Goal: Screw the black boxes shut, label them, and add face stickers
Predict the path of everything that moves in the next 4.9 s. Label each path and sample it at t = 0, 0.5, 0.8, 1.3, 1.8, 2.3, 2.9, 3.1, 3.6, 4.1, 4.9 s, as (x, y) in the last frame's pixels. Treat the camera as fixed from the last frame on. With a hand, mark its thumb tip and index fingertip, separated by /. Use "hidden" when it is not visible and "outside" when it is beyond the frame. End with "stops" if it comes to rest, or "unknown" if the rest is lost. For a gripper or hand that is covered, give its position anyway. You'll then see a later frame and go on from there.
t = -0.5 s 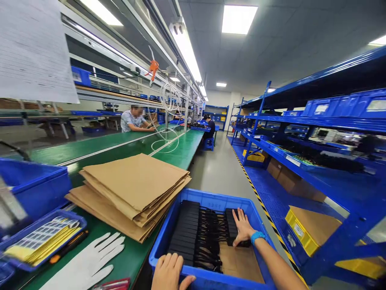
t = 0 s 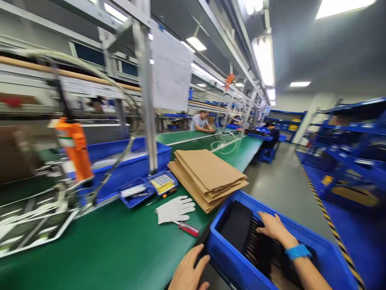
orange electric screwdriver: (75, 150) (75, 150) (75, 150) (75, 150) (75, 150) (75, 150) (75, 150) (72, 158) (93, 138) (98, 145) (99, 114)
black box with cables: hidden outside outside outside (95, 250) (86, 255) (87, 251) (84, 252) stops
left hand: (201, 277)/(209, 258) outside outside outside outside outside/(74, 237) outside/(89, 258) outside/(88, 258) (95, 283)/(91, 256) (92, 283)/(90, 257) (94, 280)/(89, 255)
right hand: (260, 235)/(257, 218) outside outside (5, 281)/outside (121, 239)/(135, 247) (105, 267)/(93, 235) (75, 176)/(89, 155) (59, 165)/(63, 161) (83, 134)/(74, 142) (89, 146)/(82, 154) (88, 118)/(78, 128)

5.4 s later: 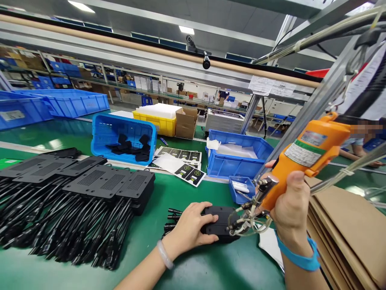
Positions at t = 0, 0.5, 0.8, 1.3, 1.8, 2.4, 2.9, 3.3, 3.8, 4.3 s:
orange electric screwdriver: (300, 160) (335, 146) (313, 128) (285, 161) (320, 119) (264, 143) (275, 140) (265, 115) (237, 138) (276, 126)
right hand: (300, 171)/(268, 165) (348, 157)/(291, 145) (316, 141)/(272, 135) (279, 176)/(252, 170) (339, 128)/(284, 125) (266, 150)/(244, 149) (273, 149)/(247, 147) (265, 125)/(240, 124) (235, 146)/(221, 149) (276, 136)/(244, 133)

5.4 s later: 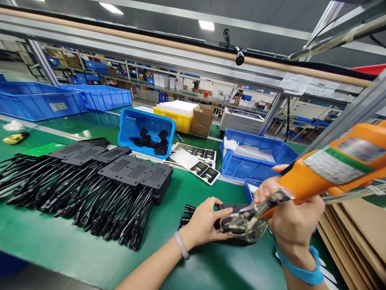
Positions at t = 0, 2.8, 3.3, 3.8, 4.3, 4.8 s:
orange electric screwdriver: hidden (371, 185) (331, 162) (329, 185) (351, 135) (294, 152)
black box with cables: (232, 216) (208, 196) stops
black box with cables: (234, 234) (237, 225) (236, 225) (235, 223) (237, 225) (237, 225)
left hand: (232, 238)/(232, 210) (231, 249)/(233, 221) stops

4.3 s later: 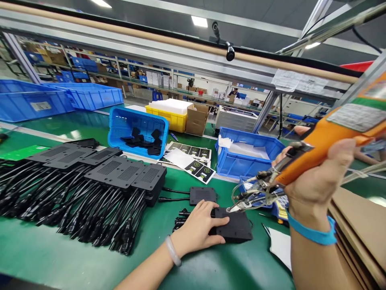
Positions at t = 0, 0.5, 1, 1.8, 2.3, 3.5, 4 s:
orange electric screwdriver: (338, 130) (285, 149) (317, 140) (260, 144) (318, 134) (331, 170) (322, 159)
black box with cables: (232, 223) (232, 224) (232, 224) (232, 224) (232, 225) (221, 212) (205, 192)
left hand: (224, 245)/(230, 221) (225, 247)/(230, 220) (226, 246)/(230, 219) (225, 247)/(230, 220) (225, 244)/(230, 220) (214, 224)/(218, 200) (212, 220)/(218, 203)
right hand: (352, 137)/(296, 135) (284, 158)/(260, 154) (315, 152)/(276, 144) (256, 151)/(239, 154) (317, 146)/(275, 140) (279, 177)/(285, 164) (285, 173)/(286, 160)

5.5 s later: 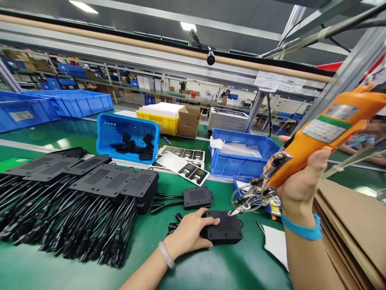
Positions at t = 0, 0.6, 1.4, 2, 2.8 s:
orange electric screwdriver: (317, 137) (282, 154) (313, 135) (261, 152) (298, 147)
left hand: (209, 251)/(219, 221) (210, 251)/(219, 221) (212, 250)/(220, 216) (220, 242)/(221, 216) (220, 242)/(221, 218)
right hand: (334, 147)/(281, 137) (281, 163)/(258, 159) (312, 151)/(279, 139) (259, 160)/(244, 158) (298, 162)/(267, 153)

